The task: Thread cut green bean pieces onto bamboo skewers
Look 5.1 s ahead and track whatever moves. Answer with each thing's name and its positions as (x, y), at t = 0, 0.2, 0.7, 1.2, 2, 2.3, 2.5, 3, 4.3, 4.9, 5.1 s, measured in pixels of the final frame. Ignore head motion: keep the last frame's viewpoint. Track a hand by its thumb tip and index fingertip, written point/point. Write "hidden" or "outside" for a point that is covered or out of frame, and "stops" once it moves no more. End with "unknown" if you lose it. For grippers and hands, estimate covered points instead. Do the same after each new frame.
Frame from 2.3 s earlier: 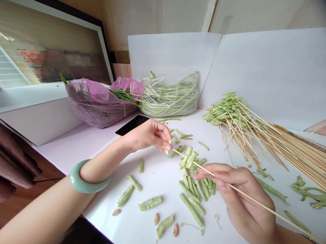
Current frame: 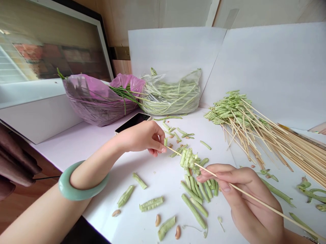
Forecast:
bamboo skewer: (243, 192) (243, 193) (244, 198) (251, 193) (244, 170) (243, 172) (244, 174) (245, 178) (244, 187) (247, 190) (247, 190)
green bean piece: (183, 157) (183, 158) (184, 161) (185, 160) (193, 148) (193, 149) (192, 149) (192, 150) (192, 153) (192, 155) (192, 156)
green bean piece: (166, 143) (166, 144) (170, 148) (181, 158) (190, 146) (189, 147) (188, 147) (187, 148) (187, 150) (187, 153) (188, 154)
green bean piece: (152, 203) (152, 203) (152, 203) (152, 203) (172, 142) (172, 136) (172, 138) (172, 139) (174, 141) (175, 144) (176, 145)
left hand: (168, 152)/(160, 151) (170, 153)/(161, 153) (174, 160)/(164, 157) (185, 168)/(175, 150) (170, 146)/(169, 149) (172, 139)/(173, 141) (172, 141)/(175, 142) (176, 141)/(178, 142) (175, 142)/(178, 142) (179, 146)/(181, 143) (180, 147)/(181, 145)
right hand: (223, 185)/(221, 184) (223, 185)/(221, 186) (225, 190)/(221, 189) (226, 183)/(223, 185) (226, 164)/(225, 166) (228, 166)/(227, 170) (230, 169)/(227, 172) (230, 170)/(226, 173) (230, 180)/(228, 184) (231, 182)/(229, 186) (232, 182)/(229, 185)

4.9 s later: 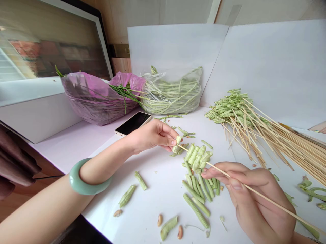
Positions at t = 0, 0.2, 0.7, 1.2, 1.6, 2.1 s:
bamboo skewer: (251, 190) (252, 190) (240, 196) (235, 206) (240, 201) (248, 202)
green bean piece: (194, 155) (195, 156) (192, 154) (187, 164) (188, 155) (193, 155)
green bean piece: (190, 152) (191, 153) (189, 150) (183, 160) (186, 152) (191, 152)
green bean piece: (177, 144) (178, 144) (179, 140) (181, 157) (183, 151) (189, 150)
left hand: (180, 145)/(183, 143) (182, 147)/(183, 145) (186, 142)/(181, 138) (184, 161)/(184, 153) (184, 146)/(181, 144) (166, 132)/(176, 128)
right hand: (234, 182)/(233, 186) (235, 182)/(233, 185) (221, 180)/(227, 190) (217, 195)/(222, 202) (221, 187)/(226, 195) (222, 179)/(228, 189)

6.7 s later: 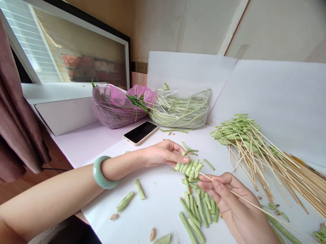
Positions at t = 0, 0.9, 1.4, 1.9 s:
bamboo skewer: (243, 199) (228, 162) (295, 147) (278, 161)
green bean piece: (179, 163) (170, 136) hidden hidden
left hand: (192, 161)/(188, 162) (179, 141)/(176, 140) (175, 130)/(172, 127) (152, 131)/(147, 124)
right hand: (216, 179)/(212, 183) (242, 165)/(239, 164) (289, 155)/(286, 159) (279, 157)/(281, 166)

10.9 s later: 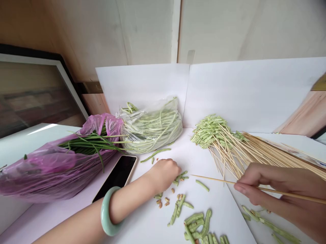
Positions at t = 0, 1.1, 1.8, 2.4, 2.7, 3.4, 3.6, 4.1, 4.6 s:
bamboo skewer: (260, 188) (255, 191) (250, 193) (256, 196) (253, 199) (250, 202) (250, 203) (253, 210) (260, 208)
green bean piece: hidden (175, 163) (173, 168) (171, 170) (171, 171) (170, 174) (170, 174) (174, 183) (182, 188)
left hand: (171, 174)/(174, 180) (180, 163)/(179, 160) (179, 172)/(176, 167) (176, 174)/(174, 170) (177, 175)/(174, 171) (176, 180)/(173, 173) (176, 180)/(173, 174) (182, 190)/(177, 181) (186, 185)/(181, 183)
right hand: (237, 180)/(249, 197) (251, 186)/(250, 198) (237, 186)/(247, 203) (224, 187)/(235, 197) (222, 189)/(232, 198) (219, 193)/(227, 202) (218, 194)/(226, 203) (213, 197)/(221, 206) (215, 194)/(223, 202)

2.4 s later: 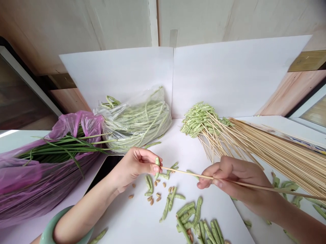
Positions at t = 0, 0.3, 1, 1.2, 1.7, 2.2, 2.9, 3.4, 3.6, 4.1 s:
bamboo skewer: (243, 184) (241, 186) (237, 190) (237, 191) (241, 197) (247, 195) (247, 172) (239, 166) (233, 172) (233, 174)
green bean piece: (157, 167) (157, 168) (157, 172) (157, 172) (162, 180) (171, 184) (207, 185) (201, 165) (194, 170) (192, 171)
green bean piece: (185, 209) (185, 209) (185, 209) (185, 209) (185, 209) (185, 209) (189, 214) (168, 167) stops
left hand: (163, 171)/(161, 167) (164, 172)/(161, 168) (163, 177)/(160, 170) (164, 177)/(160, 170) (170, 187)/(165, 178) (174, 181)/(170, 179) (186, 216)/(186, 226) (172, 165)/(169, 165) (169, 163)/(167, 163) (171, 164)/(168, 162)
right hand: (212, 178)/(223, 187) (210, 180)/(220, 188) (207, 185)/(215, 192) (206, 185)/(215, 194) (201, 189)/(210, 197) (204, 187)/(212, 193) (246, 166)/(261, 177) (242, 163)/(254, 173) (232, 170)/(242, 181) (231, 172)/(240, 183)

